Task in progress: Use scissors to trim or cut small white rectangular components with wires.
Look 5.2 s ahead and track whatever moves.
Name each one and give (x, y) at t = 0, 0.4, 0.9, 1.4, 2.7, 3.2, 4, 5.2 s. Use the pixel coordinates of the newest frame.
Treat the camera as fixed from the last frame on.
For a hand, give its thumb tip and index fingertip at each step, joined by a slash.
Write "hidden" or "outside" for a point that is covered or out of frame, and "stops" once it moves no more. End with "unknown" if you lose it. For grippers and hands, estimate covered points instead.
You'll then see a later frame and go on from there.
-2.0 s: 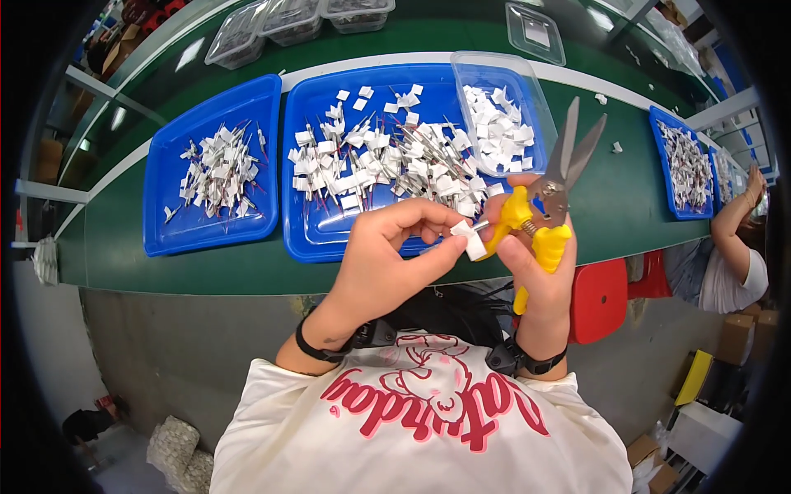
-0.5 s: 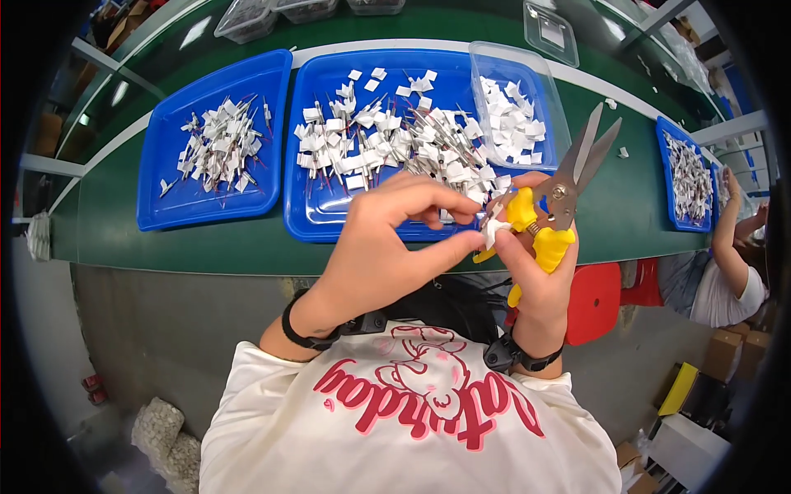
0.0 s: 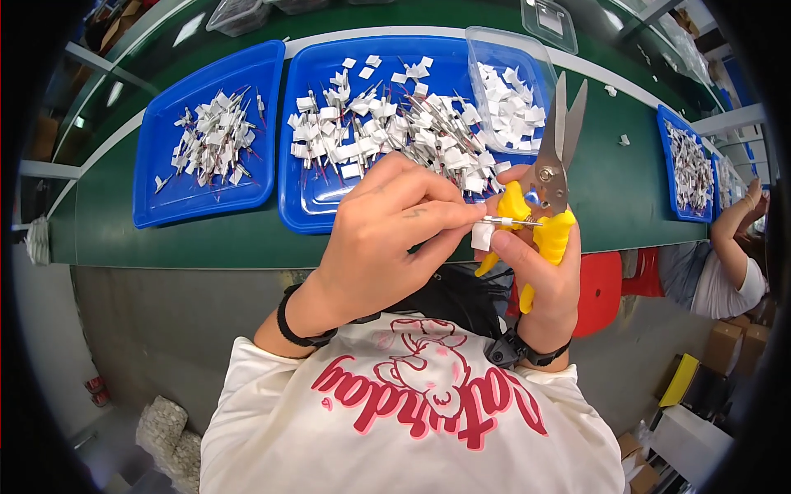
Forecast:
yellow-handled scissors: (545, 188) (544, 187) (542, 184) (537, 189) (512, 203) (530, 198) (576, 197) (537, 206)
wired component with white tab: (488, 227) (486, 231) (486, 217) (483, 234) (480, 253) (476, 234) (532, 180) (549, 148)
left hand: (456, 224)/(475, 212) (454, 223)/(477, 215) (457, 233)/(468, 223) (454, 246)/(451, 240) (450, 270)/(448, 264) (465, 268)/(459, 237) (516, 191)/(514, 185) (543, 159)/(532, 154)
right hand: (494, 236)/(510, 174) (490, 240)/(504, 178) (487, 226)/(509, 176) (482, 239)/(498, 183) (485, 250)/(486, 189) (477, 241)/(493, 188) (534, 245)/(550, 178) (515, 250)/(526, 199)

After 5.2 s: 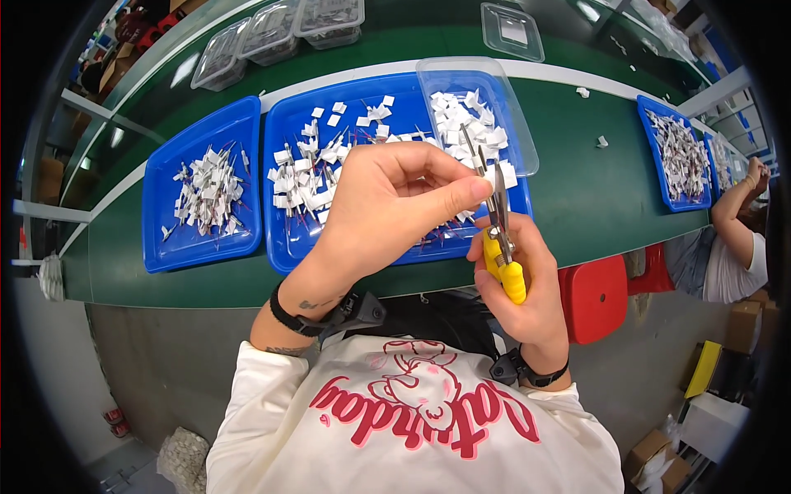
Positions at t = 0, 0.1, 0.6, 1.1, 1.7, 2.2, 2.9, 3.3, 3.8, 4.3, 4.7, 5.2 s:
yellow-handled scissors: (498, 231) (500, 229) (504, 203) (536, 186) (540, 197) (496, 206) (417, 197) (447, 197) (452, 210) (459, 206) (454, 213) (459, 213)
wired component with white tab: (489, 177) (492, 175) (481, 140) (181, 183) hidden hidden hidden hidden hidden hidden hidden hidden
wired component with white tab: hidden hidden hidden hidden hidden (319, 201) (373, 246) (383, 258) (391, 262) (385, 250) (391, 253) (395, 256)
left hand: (482, 190)/(474, 185) (484, 187)/(475, 184) (481, 157)/(475, 157) (185, 189)/(172, 186) (319, 205)/(311, 189) (320, 206)/(314, 191) (367, 252)/(355, 229) (385, 274)/(368, 237) (381, 277)/(367, 248) (391, 268)/(369, 228) (387, 266)/(386, 255) (387, 275)/(386, 266)
right hand: (480, 276)/(485, 225) (481, 272)/(488, 226) (478, 240)/(486, 213) (559, 215)/(504, 173) (576, 224)/(512, 187) (505, 257)/(463, 193) (372, 256)/(386, 188) (395, 250)/(402, 190) (396, 259)/(401, 194) (399, 251)/(414, 193) (393, 269)/(414, 194) (396, 267)/(407, 208)

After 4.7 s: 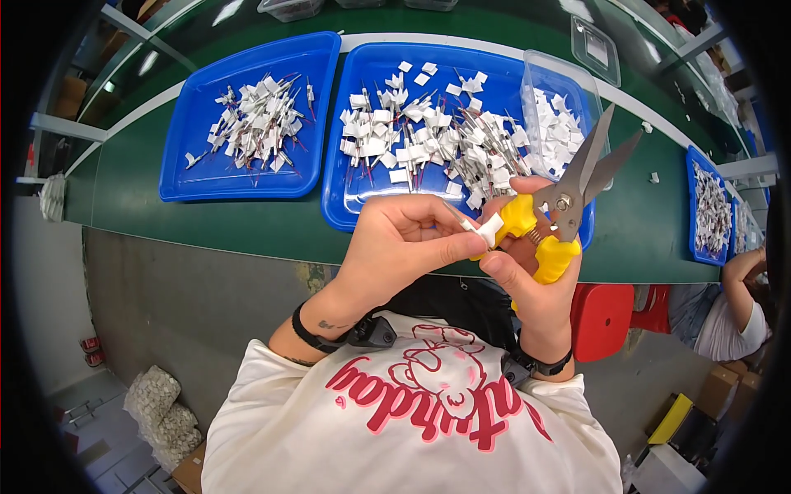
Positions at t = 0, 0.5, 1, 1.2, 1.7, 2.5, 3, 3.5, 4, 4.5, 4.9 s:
yellow-handled scissors: (560, 207) (559, 209) (549, 213) (510, 234) (489, 235) (486, 232) (514, 224) (513, 223) (513, 217) (528, 214) (527, 216)
wired component with white tab: (483, 231) (484, 235) (469, 210) (462, 191) (465, 182) (455, 180) (259, 136) hidden hidden hidden hidden
wired component with white tab: hidden hidden hidden hidden hidden hidden hidden (409, 155) (409, 156) (464, 240) (454, 232)
left hand: (474, 243)/(472, 232) (471, 253)/(468, 243) (454, 225)/(455, 218) (445, 204)/(447, 200) (452, 195)/(453, 189) (451, 192)/(447, 195) (260, 134)/(247, 132) (405, 164)/(391, 162) (405, 158)/(391, 155) (445, 248)/(440, 242) (449, 240)/(446, 224)
right hand: (487, 248)/(520, 178) (484, 247)/(508, 190) (500, 253)/(517, 190) (482, 281)/(486, 213) (476, 272)/(479, 220) (469, 263)/(481, 224) (484, 269)/(483, 212) (487, 267)/(483, 210) (472, 266)/(482, 205) (468, 252)/(496, 197) (475, 262)/(494, 200)

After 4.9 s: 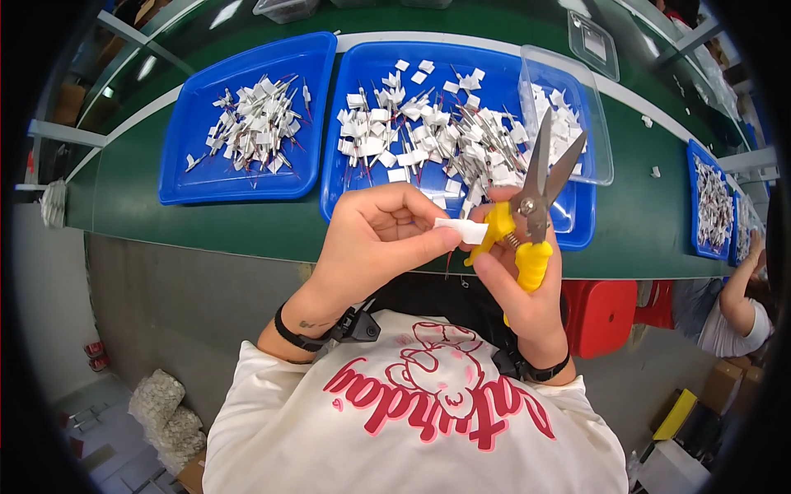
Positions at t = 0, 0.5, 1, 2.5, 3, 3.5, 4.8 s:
yellow-handled scissors: (529, 214) (481, 239) (485, 239) (491, 226) (509, 217) (546, 222) (541, 224)
wired component with white tab: (455, 231) (455, 173) (461, 181) hidden hidden hidden hidden
wired component with white tab: (400, 175) (400, 175) (400, 175) (400, 175) (413, 199) (459, 237) (482, 262)
left hand: (450, 239)/(447, 223) (450, 193)/(437, 185) (460, 199)/(449, 193) (355, 173)/(347, 153) (405, 211)/(398, 192) (457, 255)/(449, 234) (463, 273)/(468, 252)
right hand: (477, 261)/(495, 197) (457, 283)/(465, 216) (460, 272)/(472, 220) (458, 271)/(463, 213) (461, 265)/(478, 204) (476, 262)/(515, 198) (483, 257)/(507, 201)

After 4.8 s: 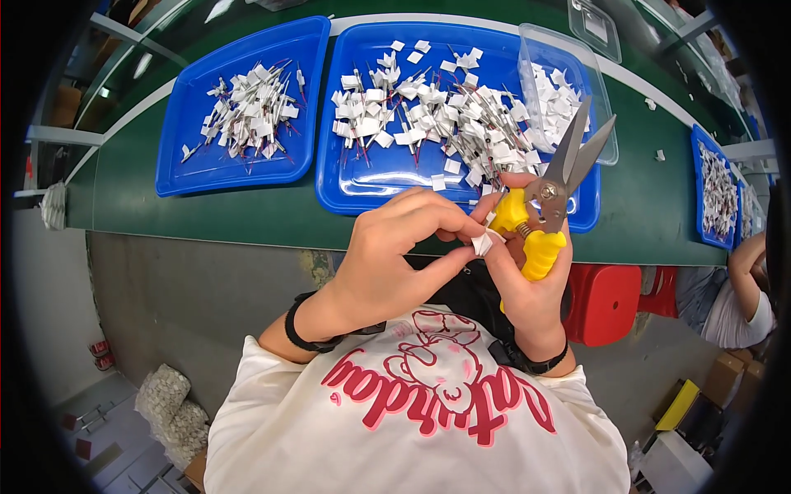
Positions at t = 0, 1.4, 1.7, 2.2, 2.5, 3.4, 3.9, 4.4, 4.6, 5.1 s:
yellow-handled scissors: (545, 203) (542, 200) (551, 212) (503, 214) (478, 226) (477, 224) (493, 215) (502, 204) (503, 205) (518, 180)
wired component with white tab: (483, 242) (465, 246) (462, 230) (466, 189) (456, 154) (443, 163) (279, 112) hidden hidden hidden
wired component with white tab: (384, 138) (384, 138) (384, 138) (384, 138) (384, 138) (384, 138) (384, 138) (384, 138) (384, 140) (460, 221)
left hand: (464, 254)/(468, 232) (444, 241)/(452, 234) (467, 234)/(458, 228) (446, 195)/(454, 196) (436, 170)/(444, 162) (445, 174)/(441, 169) (289, 116)/(279, 116) (373, 142)/(380, 127) (372, 143)/(380, 129) (437, 228)/(446, 209)
right hand: (484, 237)/(509, 178) (476, 237)/(499, 180) (483, 234)/(512, 181) (465, 261)/(477, 188) (456, 269)/(464, 203) (460, 256)/(468, 213) (459, 262)/(463, 207) (470, 254)/(471, 195) (472, 254)/(473, 194) (465, 229)/(481, 173)

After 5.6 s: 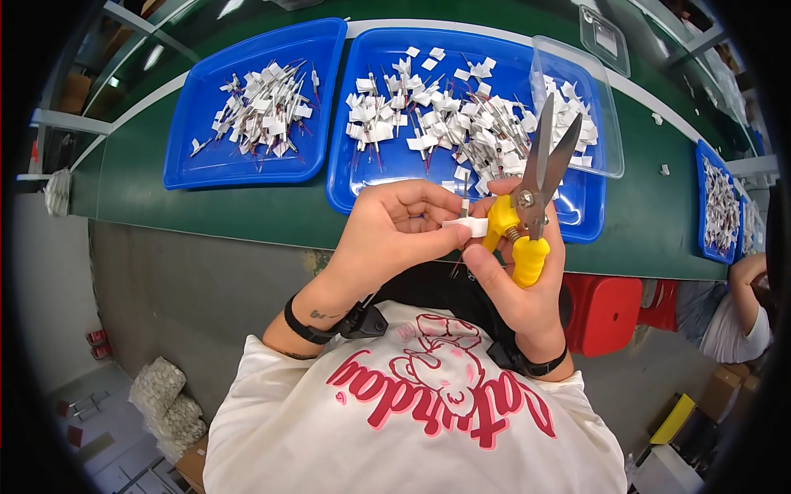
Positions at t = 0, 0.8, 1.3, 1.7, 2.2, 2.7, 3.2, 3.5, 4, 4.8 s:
yellow-handled scissors: (528, 207) (484, 233) (486, 231) (485, 222) (504, 216) (512, 215) (520, 185) (522, 186) (536, 197) (486, 235)
wired component with white tab: (466, 227) (452, 173) (458, 171) (443, 170) (268, 109) hidden hidden hidden hidden hidden
wired component with white tab: hidden hidden hidden hidden hidden (381, 131) (442, 197) (452, 226) (463, 228) (452, 158)
left hand: (463, 232)/(463, 210) (447, 190)/(438, 174) (452, 193)/(439, 175) (441, 189)/(432, 171) (271, 112)/(264, 109) (387, 146)/(382, 125) (432, 207)/(440, 182) (460, 236)/(463, 206) (456, 238)/(451, 226) (437, 180)/(435, 165)
right hand: (479, 239)/(497, 188) (463, 272)/(465, 217) (464, 263)/(472, 219) (458, 259)/(468, 220) (470, 266)/(476, 207) (478, 264)/(483, 203) (467, 236)/(485, 176) (466, 231)/(485, 177) (481, 235)/(497, 181) (465, 281)/(468, 214)

